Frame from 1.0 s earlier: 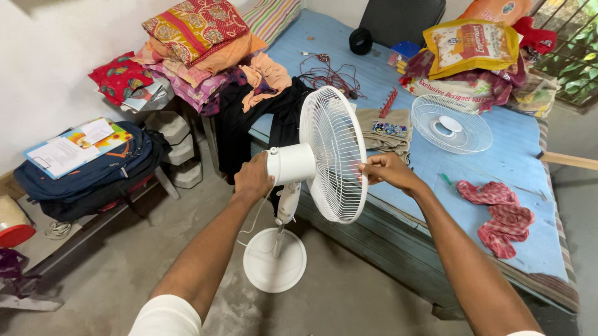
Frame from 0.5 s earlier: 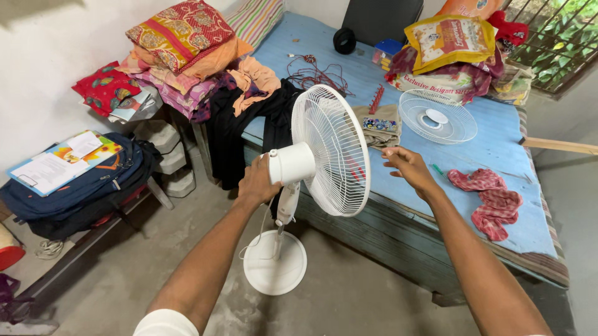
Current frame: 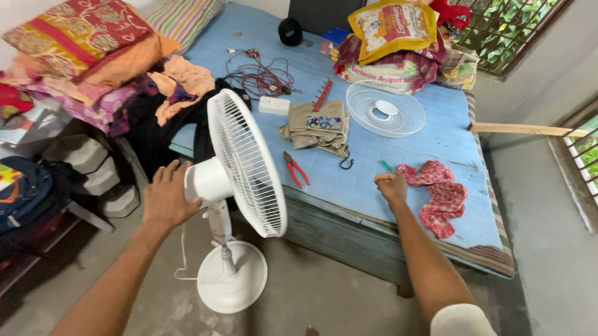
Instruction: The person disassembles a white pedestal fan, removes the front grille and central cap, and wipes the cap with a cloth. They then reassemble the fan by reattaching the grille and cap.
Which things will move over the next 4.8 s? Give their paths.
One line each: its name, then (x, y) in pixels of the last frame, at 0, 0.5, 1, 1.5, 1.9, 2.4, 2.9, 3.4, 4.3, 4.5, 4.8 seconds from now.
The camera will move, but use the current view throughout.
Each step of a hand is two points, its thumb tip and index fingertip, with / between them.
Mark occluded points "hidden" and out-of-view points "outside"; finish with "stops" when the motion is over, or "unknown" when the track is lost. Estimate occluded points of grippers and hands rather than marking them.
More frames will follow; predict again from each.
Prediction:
white pedestal fan: (227, 177) (204, 173) (217, 179) (229, 182) (225, 164) (193, 132) (179, 119) (176, 116) stops
green-handled screwdriver: (387, 167) (387, 167) (377, 172) (369, 174) (330, 198) (223, 172) (199, 152) (186, 143) (181, 137) stops
left hand: (200, 202)/(186, 163) (203, 194)/(173, 155) (212, 207)/(182, 163) (214, 213)/(190, 167) (211, 195)/(187, 150) (181, 162)/(153, 128) (168, 141)/(138, 113) (165, 139)/(135, 110) stops
right hand: (378, 181)/(377, 181) (380, 175)/(389, 168) (373, 176)/(375, 177) (358, 174)/(354, 170) (341, 189)/(325, 197) (231, 188)/(227, 189) (204, 159)/(204, 164) (193, 153)/(194, 155) stops

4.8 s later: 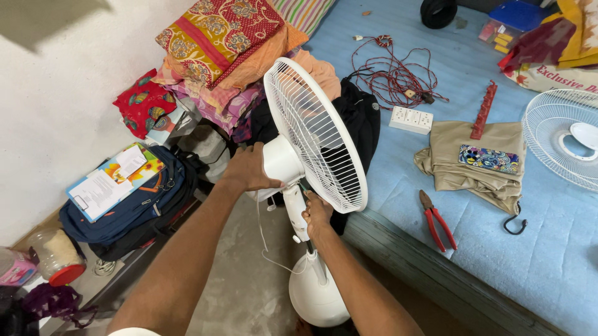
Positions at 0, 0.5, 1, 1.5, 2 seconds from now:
white pedestal fan: (294, 159) (293, 158) (293, 159) (300, 167) (339, 211)
green-handled screwdriver: (303, 189) (302, 189) (306, 191) (311, 200) (341, 234)
left hand: (280, 188)/(257, 152) (279, 187)/(255, 152) (279, 189)/(256, 152) (284, 197)/(262, 155) (319, 242)/(303, 192)
right hand: (306, 193)/(307, 195) (311, 189)/(310, 190) (310, 191)/(310, 192) (317, 200)/(311, 206) (348, 236)/(342, 239)

